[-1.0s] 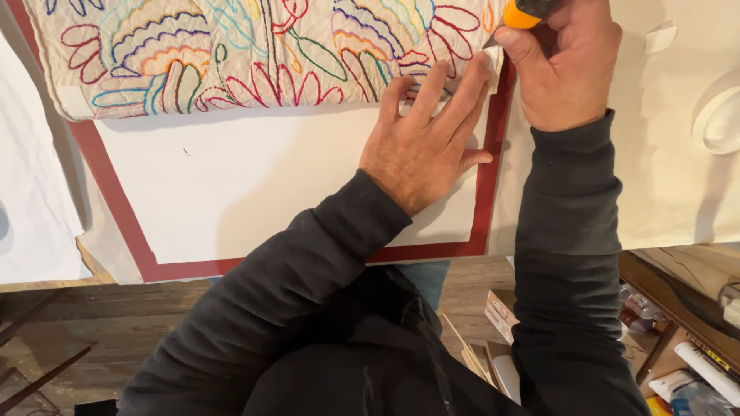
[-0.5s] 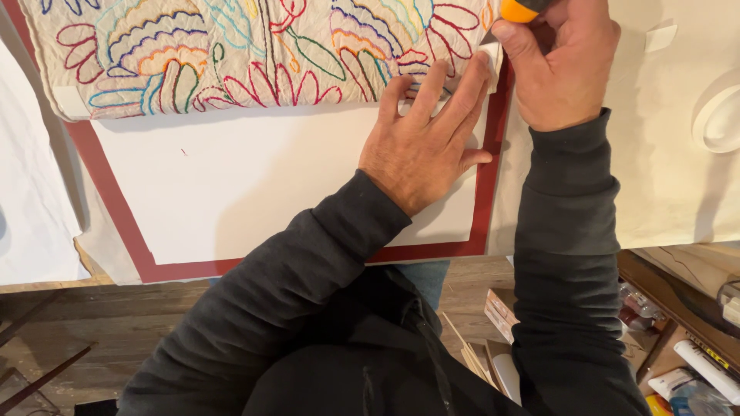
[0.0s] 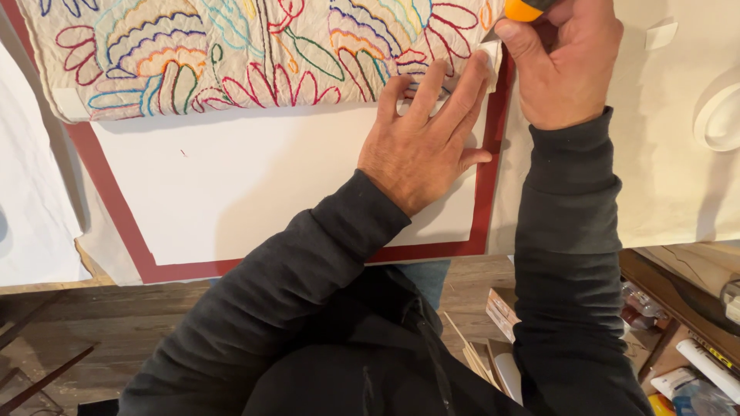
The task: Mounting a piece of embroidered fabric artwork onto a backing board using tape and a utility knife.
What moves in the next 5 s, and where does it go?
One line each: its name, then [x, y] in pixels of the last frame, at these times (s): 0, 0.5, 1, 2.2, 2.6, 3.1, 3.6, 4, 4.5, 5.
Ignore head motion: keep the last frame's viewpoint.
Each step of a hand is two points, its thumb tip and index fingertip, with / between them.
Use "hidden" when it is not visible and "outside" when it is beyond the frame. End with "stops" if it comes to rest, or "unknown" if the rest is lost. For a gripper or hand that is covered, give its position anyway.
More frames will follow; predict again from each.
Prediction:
black and orange utility knife: [528, 7] [525, 8] [525, 7] outside outside [492, 1] outside outside [496, 3] [493, 6]
right hand: [507, 23]/outside [504, 23]/[530, 5] [505, 27]/[527, 4] [489, 18]/[485, 1] [494, 19]/[490, 2] [490, 21]/[484, 2] [495, 20]/[493, 5] [494, 19]/outside [494, 23]/[489, 5] [493, 23]/[490, 12]

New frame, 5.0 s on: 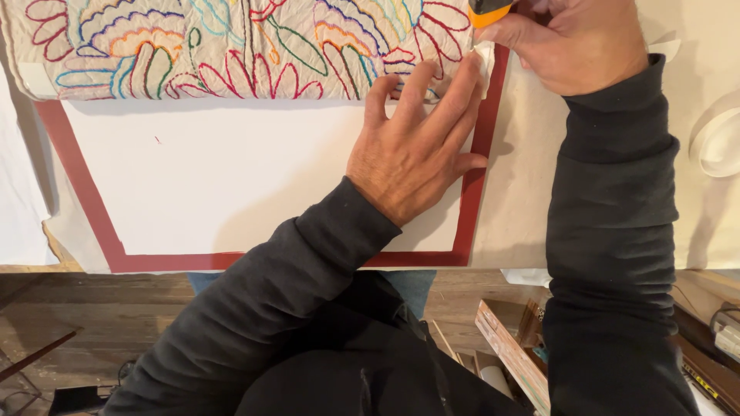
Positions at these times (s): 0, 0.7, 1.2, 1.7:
black and orange utility knife: [489, 7] [502, 11] [622, 21] outside
left hand: [480, 158]/[472, 78] [484, 171]/[480, 88] [480, 172]/[460, 86] [474, 172]/[460, 86]
right hand: [489, 25]/[487, 14] [497, 33]/[499, 12] [602, 85]/[636, 54] [499, 68]/[482, 48]

